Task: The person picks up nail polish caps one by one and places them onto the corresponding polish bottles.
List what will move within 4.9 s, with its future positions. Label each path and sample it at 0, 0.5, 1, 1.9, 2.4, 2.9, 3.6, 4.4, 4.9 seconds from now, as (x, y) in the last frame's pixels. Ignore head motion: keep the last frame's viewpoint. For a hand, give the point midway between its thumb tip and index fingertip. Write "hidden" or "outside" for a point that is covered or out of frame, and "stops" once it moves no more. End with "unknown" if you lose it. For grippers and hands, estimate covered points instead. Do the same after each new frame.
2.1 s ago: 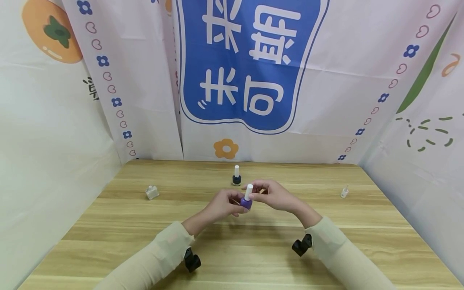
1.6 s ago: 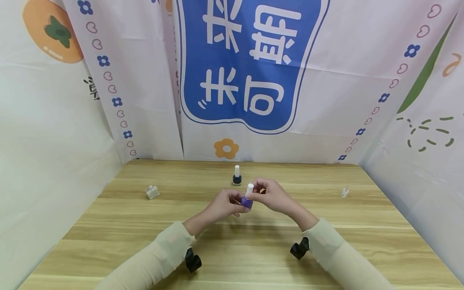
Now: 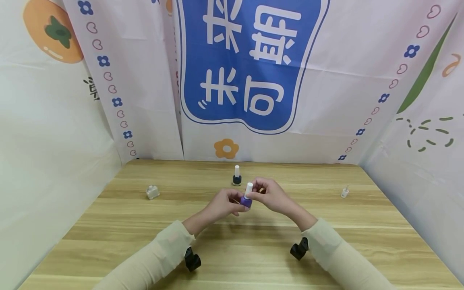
purple nail polish bottle: (246, 201) (246, 201) (247, 201) (247, 201) (248, 201) (248, 201) (255, 194) (262, 189) (264, 187)
white cap with purple brush: (249, 189) (249, 189) (249, 189) (250, 189) (250, 189) (252, 189) (257, 185) (265, 179) (266, 178)
left hand: (242, 205) (241, 204) (242, 205) (242, 205) (242, 205) (245, 205) (250, 197) (258, 191) (259, 190)
right hand: (242, 193) (242, 193) (240, 191) (242, 193) (242, 193) (244, 192) (250, 187) (258, 181) (259, 180)

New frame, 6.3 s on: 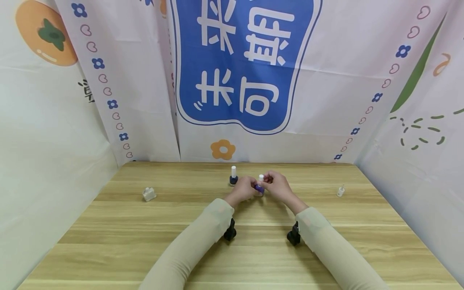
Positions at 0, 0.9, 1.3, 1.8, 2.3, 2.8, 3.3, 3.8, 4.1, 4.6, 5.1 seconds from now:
left hand: (255, 191) (255, 190) (249, 188) (234, 187) (200, 180) (159, 176) (135, 181) (136, 189) (138, 192) (140, 194) (142, 196)
right hand: (254, 182) (255, 181) (260, 178) (273, 177) (296, 177) (326, 176) (341, 182) (339, 189) (336, 190) (333, 192) (333, 192)

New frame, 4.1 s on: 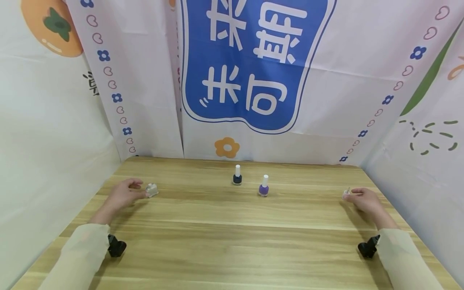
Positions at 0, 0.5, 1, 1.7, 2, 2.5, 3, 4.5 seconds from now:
clear nail polish bottle: (152, 191) (151, 190) (152, 191) (151, 190) (151, 189) (157, 182) (172, 181) (219, 190)
white cap with clear brush: (346, 195) (346, 194) (346, 193) (347, 193) (347, 191) (345, 189) (338, 187) (287, 178)
left hand: (141, 188) (143, 190) (145, 192) (143, 192) (143, 189) (151, 184) (166, 184) (212, 192)
right hand: (342, 193) (338, 195) (338, 195) (338, 195) (339, 194) (335, 193) (327, 190) (278, 181)

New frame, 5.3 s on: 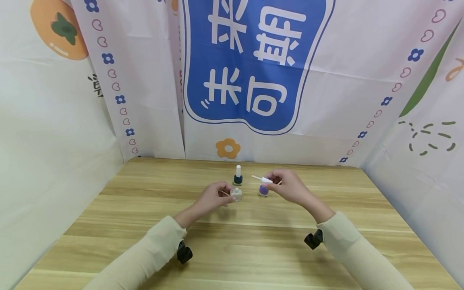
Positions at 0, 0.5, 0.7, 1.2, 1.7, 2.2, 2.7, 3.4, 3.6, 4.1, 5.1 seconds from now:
white cap with clear brush: (267, 181) (258, 186) (257, 187) (254, 189) (252, 190) (249, 188) (245, 188) stops
right hand: (257, 184) (249, 188) (247, 190) (245, 192) (244, 192) (239, 191) (236, 191) stops

